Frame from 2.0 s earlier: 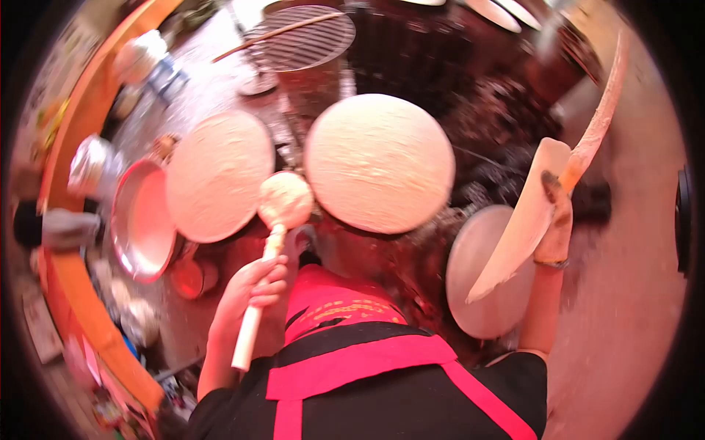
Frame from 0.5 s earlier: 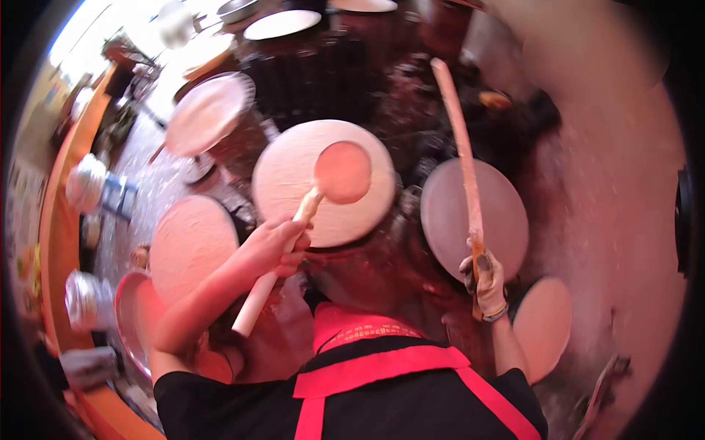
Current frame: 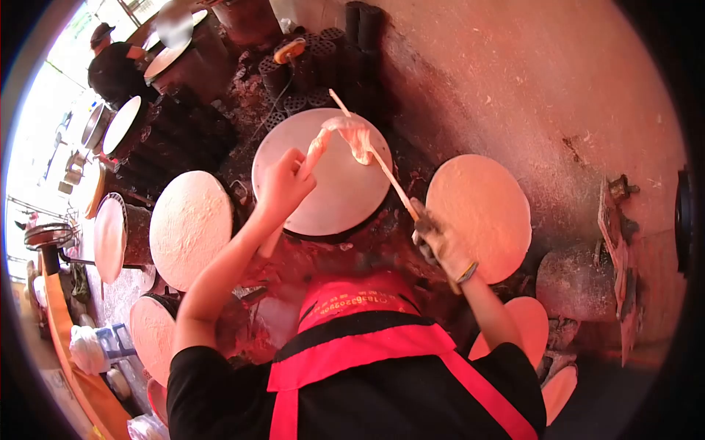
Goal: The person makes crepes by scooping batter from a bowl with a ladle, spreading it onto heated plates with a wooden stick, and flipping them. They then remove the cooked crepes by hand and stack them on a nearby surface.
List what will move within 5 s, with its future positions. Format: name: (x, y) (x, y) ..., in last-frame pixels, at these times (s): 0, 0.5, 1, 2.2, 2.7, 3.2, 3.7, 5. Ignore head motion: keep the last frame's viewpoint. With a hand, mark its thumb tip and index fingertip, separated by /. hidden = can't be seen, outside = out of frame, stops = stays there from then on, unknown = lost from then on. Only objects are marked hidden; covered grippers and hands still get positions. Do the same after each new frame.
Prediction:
metal ladle with pale handle: (310, 163) (326, 122) (240, 236) (263, 291) (274, 306) (272, 249) (259, 214) (236, 327)
long flat wooden stick: (388, 174) (377, 163) (345, 172) (326, 157) (322, 148) (333, 193) (379, 241) (322, 241)
left hand: (311, 174)/(305, 166) (326, 135)/(320, 129) (243, 244)/(254, 249) (279, 291)/(281, 292) (289, 301)/(292, 301) (280, 245)/(280, 245) (272, 230)/(270, 225) (250, 336)/(251, 332)
right hand: (417, 223)/(413, 205) (377, 181)/(374, 180) (342, 186)/(341, 185) (343, 169)/(339, 164) (365, 156)/(357, 157) (396, 189)/(385, 187) (380, 288)/(373, 280) (329, 264)/(328, 253)

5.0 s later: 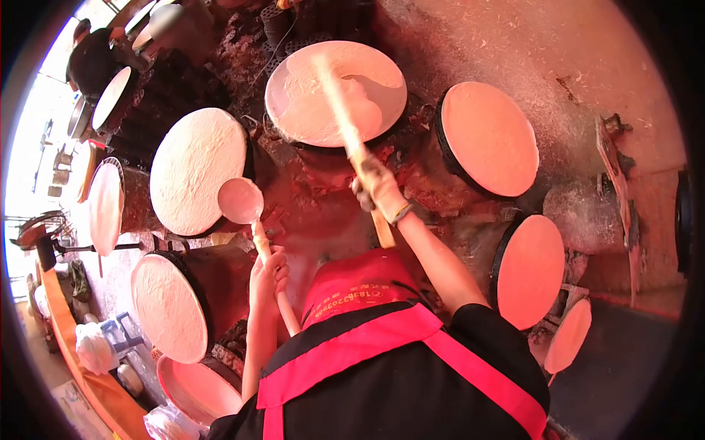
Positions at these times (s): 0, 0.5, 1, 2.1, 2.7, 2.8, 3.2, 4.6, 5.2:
metal ladle with pale handle: (262, 244) (310, 209) (305, 202) (296, 134) (310, 116) (298, 142) (242, 117) (274, 100) (282, 123)
long flat wooden stick: (352, 141) (383, 140) (392, 120) (386, 127) (397, 110) (364, 144) (354, 130) (338, 69) (331, 96)
left hand: (280, 252)/(279, 249) (326, 215)/(324, 210) (314, 207)/(316, 206) (304, 139)/(303, 142) (310, 114)/(321, 115) (296, 142)/(302, 143) (252, 117)/(248, 122) (283, 97)/(276, 102) (291, 115)/(290, 120)
right hand: (363, 162)/(358, 157) (416, 165)/(404, 163) (393, 123)/(389, 112) (407, 161)/(402, 152) (408, 132)/(401, 126) (397, 164)/(390, 151) (390, 163)/(384, 150) (368, 84)/(362, 75) (379, 107)/(368, 100)

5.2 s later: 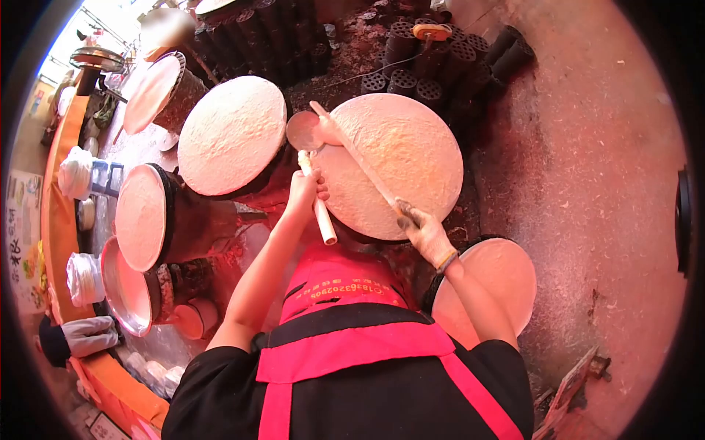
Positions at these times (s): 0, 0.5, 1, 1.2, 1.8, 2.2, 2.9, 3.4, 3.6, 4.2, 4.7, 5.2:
metal ladle with pale handle: (307, 170) (296, 180) (295, 182) (287, 178) (226, 178) (254, 179) (261, 215) (278, 229) (260, 257) (169, 319) (136, 341) (117, 312)
long flat wooden stick: (371, 176) (362, 192) (353, 194) (331, 211) (364, 179) (373, 193) (388, 199) (426, 217) (425, 197) (164, 210) (129, 160) (87, 98)
thin round cooked crepe: (141, 218) (141, 218) (141, 218) (141, 218) (141, 218) (141, 218) (141, 218) (141, 218) (141, 218) (141, 218) (147, 219) (124, 148)
left hand: (320, 170)/(316, 173) (306, 178)/(304, 181) (302, 179)/(301, 182) (290, 174)/(289, 179) (229, 179)/(238, 178) (259, 180)/(261, 183) (267, 216)/(270, 217) (282, 230)/(288, 231) (263, 261)/(269, 260) (167, 319)/(172, 314) (136, 342)/(139, 338) (117, 314)/(119, 309)
right hand: (401, 221)/(400, 205) (394, 239)/(394, 224) (372, 244)/(374, 231) (355, 255)/(353, 243) (361, 232)/(367, 217) (387, 223)/(374, 232) (389, 255)/(398, 242) (443, 273)/(453, 266) (422, 256)/(431, 234) (202, 237)/(207, 238) (140, 171)/(149, 165) (98, 102)/(99, 101)

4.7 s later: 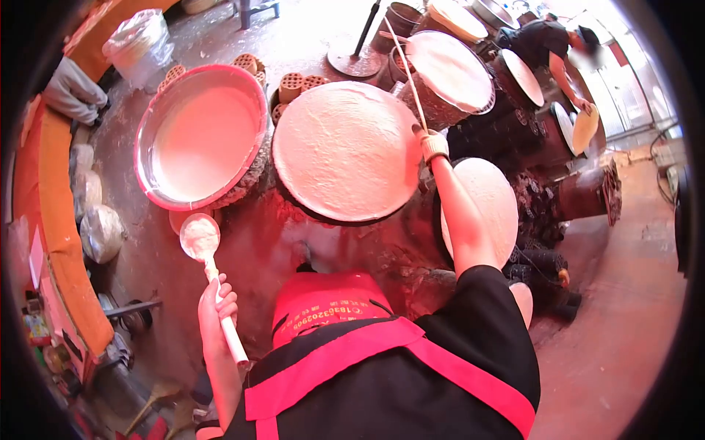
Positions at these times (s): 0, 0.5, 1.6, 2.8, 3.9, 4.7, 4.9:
metal ladle with pale handle: (213, 277) (232, 219) (209, 193) (204, 139) (91, 55) (116, 111) (152, 117)
long flat wooden stick: (416, 99) (501, 29) (311, 80) (240, 147) (155, 74) (229, 124) (226, 128)
thin round cooked crepe: (347, 151) (436, 92) (451, 69) stops
left hand: (213, 280)/(223, 277) (228, 221)/(240, 219) (202, 191)/(219, 185) (205, 135)/(205, 135) (96, 43)/(89, 52) (123, 120)/(119, 120) (155, 116)/(153, 116)
right hand: (416, 129)/(420, 132) (501, 53)/(498, 51) (342, 85)/(332, 89) (245, 193)/(255, 176) (182, 128)/(177, 90) (231, 206)/(233, 194) (244, 197)/(249, 176)

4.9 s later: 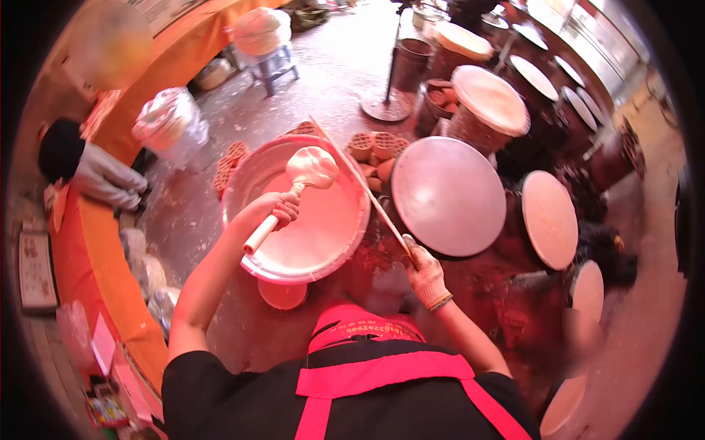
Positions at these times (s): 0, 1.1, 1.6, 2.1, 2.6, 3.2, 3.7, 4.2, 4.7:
metal ladle with pale handle: (291, 198) (529, 154) (394, 236) (343, 266) (358, 270) (393, 290) (402, 300) (396, 314) (371, 279)
long flat wooden stick: (372, 200) (504, 220) (487, 229) (482, 228) (492, 220) (487, 201) (476, 191) (484, 219) (476, 259)
left hand: (295, 197)/(292, 197) (535, 142)/(532, 150) (400, 249)/(395, 247) (355, 270)/(350, 270) (371, 268)/(370, 270) (409, 288)/(404, 280) (418, 294)/(411, 289) (414, 311)/(407, 306) (387, 285)/(382, 281)
right hand: (409, 256)/(408, 238) (496, 251)/(501, 240) (481, 243)/(483, 236) (477, 242)/(480, 235) (493, 239)/(491, 233) (497, 213)/(489, 208) (496, 207)/(486, 202) (508, 232)/(496, 226) (500, 303)/(492, 294)

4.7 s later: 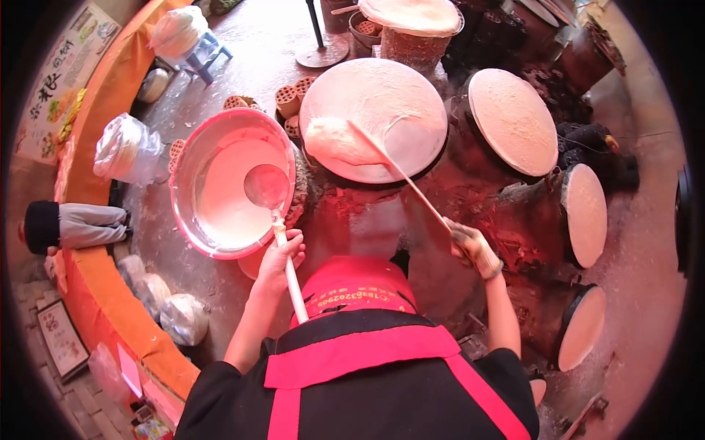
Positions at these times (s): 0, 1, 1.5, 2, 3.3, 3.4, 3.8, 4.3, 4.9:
metal ladle with pale handle: (281, 233) (244, 294) (273, 280) (327, 259) (339, 196) (341, 179) (338, 180) (310, 225) (357, 249)
long flat wooden stick: (410, 181) (360, 184) (392, 180) (431, 158) (421, 169) (439, 176) (408, 178) (435, 179) (399, 233)
left hand: (300, 235)/(296, 232) (259, 296)/(260, 284) (291, 284)/(290, 270) (345, 255)/(347, 255) (350, 197)/(347, 199) (351, 182)/(347, 183) (343, 174)/(347, 179) (315, 226)/(314, 231) (361, 242)/(362, 246)
right hand: (454, 230)/(445, 219) (359, 190)/(359, 186) (396, 197)/(393, 193) (445, 178)/(439, 168) (440, 211)/(437, 199) (440, 213)/(442, 203) (418, 206)/(412, 194) (431, 221)/(438, 206) (444, 248)/(433, 239)

